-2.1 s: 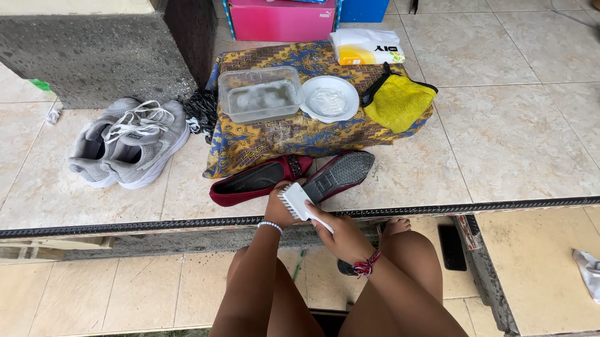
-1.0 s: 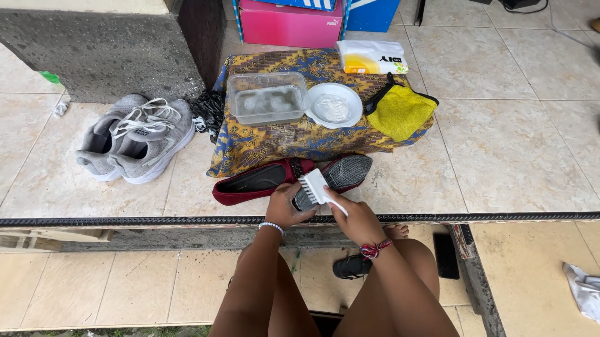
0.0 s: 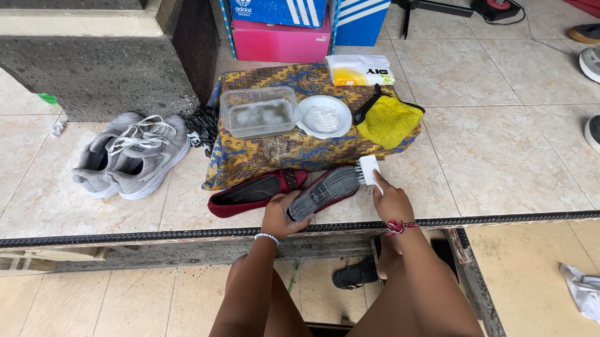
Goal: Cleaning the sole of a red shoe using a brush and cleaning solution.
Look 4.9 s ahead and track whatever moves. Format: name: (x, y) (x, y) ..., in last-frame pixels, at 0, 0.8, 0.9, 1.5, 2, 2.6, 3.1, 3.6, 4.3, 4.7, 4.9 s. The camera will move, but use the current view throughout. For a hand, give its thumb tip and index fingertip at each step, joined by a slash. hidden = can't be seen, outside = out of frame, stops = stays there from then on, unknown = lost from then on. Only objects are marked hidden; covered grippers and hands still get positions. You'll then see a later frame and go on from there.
white scrub brush: (370, 174) (333, 187) (332, 185) (331, 194) (338, 197) (306, 211) (314, 200) (342, 178) (316, 196) (335, 180) (309, 203)
right hand: (376, 190)/(373, 173) (344, 205)/(337, 188) (345, 203)/(337, 184) (343, 212)/(332, 194) (349, 215)/(342, 195) (321, 227)/(308, 208) (323, 221)/(315, 199) (351, 194)/(347, 176) (331, 212)/(322, 196) (341, 198)/(340, 180) (322, 221)/(310, 205)

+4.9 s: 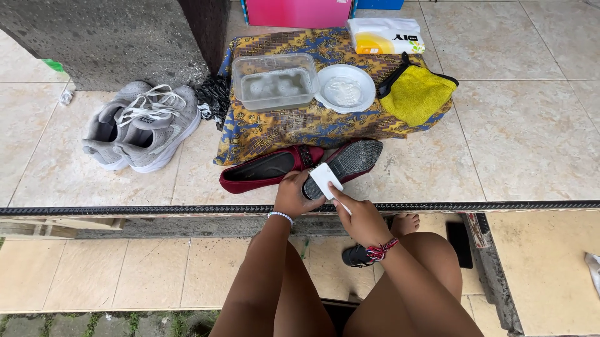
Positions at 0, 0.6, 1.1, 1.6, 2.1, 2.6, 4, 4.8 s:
white scrub brush: (327, 183) (380, 153) (324, 178) (348, 170) (352, 165) (317, 191) (386, 152) (359, 162)
left hand: (325, 195)/(312, 172) (327, 195)/(314, 171) (328, 195)/(312, 173) (326, 195)/(314, 172) (326, 196)/(313, 174) (325, 197)/(312, 173) (320, 176)/(314, 168) (304, 157)/(307, 175)
right hand: (340, 203)/(328, 185) (384, 171)/(381, 154) (343, 195)/(331, 180) (355, 191)/(355, 165) (366, 182)/(358, 165) (334, 211)/(324, 188) (391, 170)/(390, 151) (369, 182)/(365, 160)

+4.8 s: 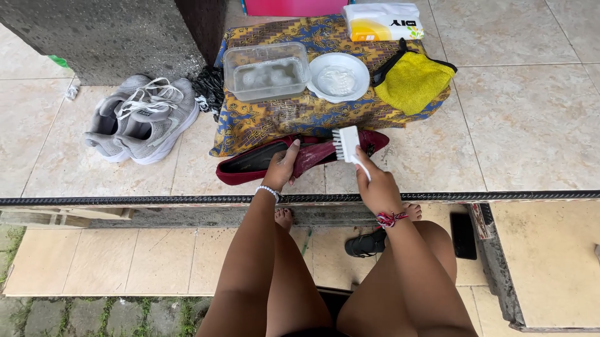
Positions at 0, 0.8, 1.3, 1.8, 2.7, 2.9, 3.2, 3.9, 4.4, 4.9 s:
white scrub brush: (350, 150) (364, 145) (339, 155) (393, 143) (389, 140) (387, 141) (389, 139) (335, 171) (342, 174) (373, 155)
red flat shoe: (333, 153) (334, 150) (334, 148) (335, 148) (335, 145) (334, 147) (349, 153) (356, 150) (356, 152) (353, 161)
left hand: (298, 145)/(302, 163) (298, 145)/(299, 167) (297, 143)/(299, 166) (298, 150)/(300, 160) (311, 167)/(318, 156) (315, 162)/(317, 155) (326, 162)/(324, 158) (315, 165)/(311, 138) (323, 172)/(318, 140) (322, 172)/(327, 157)
right hand: (359, 169)/(356, 148) (366, 166)/(371, 146) (351, 178)/(348, 154) (397, 155)/(399, 143) (390, 156)/(392, 141) (388, 157)/(391, 141) (381, 157)/(394, 140) (348, 191)/(342, 171) (353, 193)/(347, 173) (380, 173)/(379, 155)

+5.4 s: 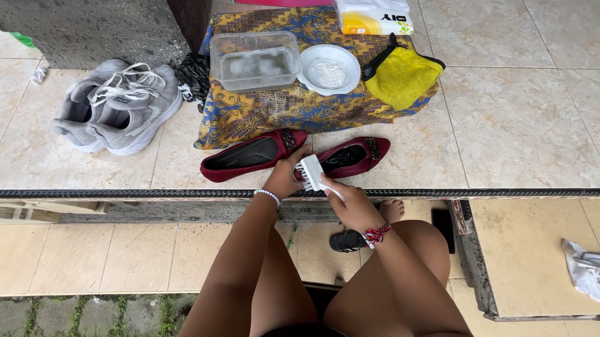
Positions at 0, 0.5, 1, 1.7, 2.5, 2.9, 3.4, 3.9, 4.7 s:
white scrub brush: (314, 176) (353, 155) (330, 166) (363, 162) (346, 166) (380, 153) (345, 165) (335, 170) (383, 144)
red flat shoe: (344, 160) (337, 162) (342, 157) (341, 157) (338, 155) (339, 154) (341, 151) (340, 147) (336, 148)
left hand: (307, 184)/(308, 145) (317, 187)/(312, 152) (316, 186)/(310, 151) (314, 172)/(317, 160) (310, 170)/(314, 160) (309, 170)/(314, 160) (310, 169)/(314, 159) (310, 167)/(313, 158) (345, 155)/(336, 153)
right hand: (331, 193)/(321, 176) (361, 176)/(362, 157) (346, 184)/(337, 166) (368, 183)/(367, 165) (347, 191)/(351, 171) (383, 168)/(383, 157) (354, 182)/(349, 169) (338, 192)/(339, 172) (386, 159)/(387, 148)

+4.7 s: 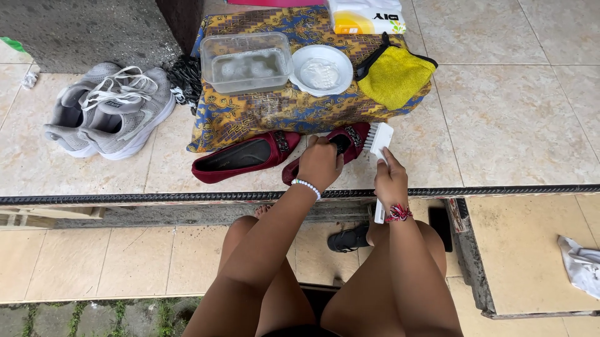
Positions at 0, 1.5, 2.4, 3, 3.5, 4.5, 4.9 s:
white scrub brush: (379, 146) (370, 149) (355, 147) (345, 151) (348, 153) (350, 157) (350, 148)
red flat shoe: (332, 151) (325, 160) (322, 161) (320, 160) (319, 159) (317, 161) (315, 163)
left hand: (340, 157)/(332, 156) (351, 156)/(345, 153) (339, 151)/(335, 150) (337, 145)/(335, 147) (337, 144)/(337, 148) (336, 144)/(335, 150) (334, 151)/(330, 152)
right hand: (382, 161)/(383, 150) (376, 163)/(373, 153) (360, 161)/(359, 148) (351, 169)/(349, 152) (355, 168)/(352, 154) (356, 175)/(355, 159) (352, 163)/(352, 148)

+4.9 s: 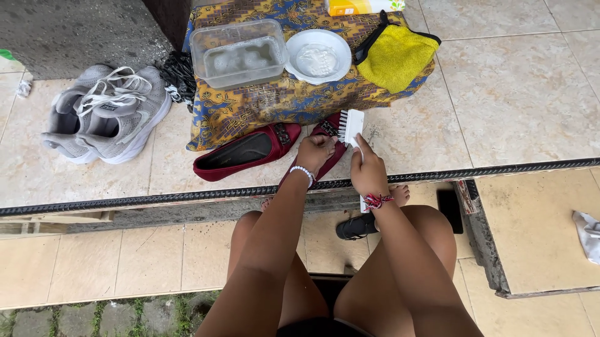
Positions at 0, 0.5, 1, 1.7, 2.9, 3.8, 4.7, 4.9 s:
white scrub brush: (352, 135) (365, 145) (358, 166) (369, 140) (252, 33) (310, 105) (333, 142) (356, 123)
red flat shoe: (318, 152) (328, 161) (321, 163) (319, 152) (313, 147) (313, 151) (328, 142) (329, 140)
left hand: (337, 138)/(332, 140) (336, 139)/(338, 147) (342, 135)/(338, 145) (309, 150)/(308, 142) (289, 149)/(291, 147) (295, 160)/(290, 151) (297, 150)/(301, 151) (297, 150)/(301, 150)
right hand: (355, 149)/(354, 134) (379, 165)/(369, 147) (366, 189)/(363, 167) (378, 166)/(375, 144) (291, 70)/(283, 49) (349, 134)/(330, 128) (354, 166)/(347, 172) (383, 144)/(374, 134)

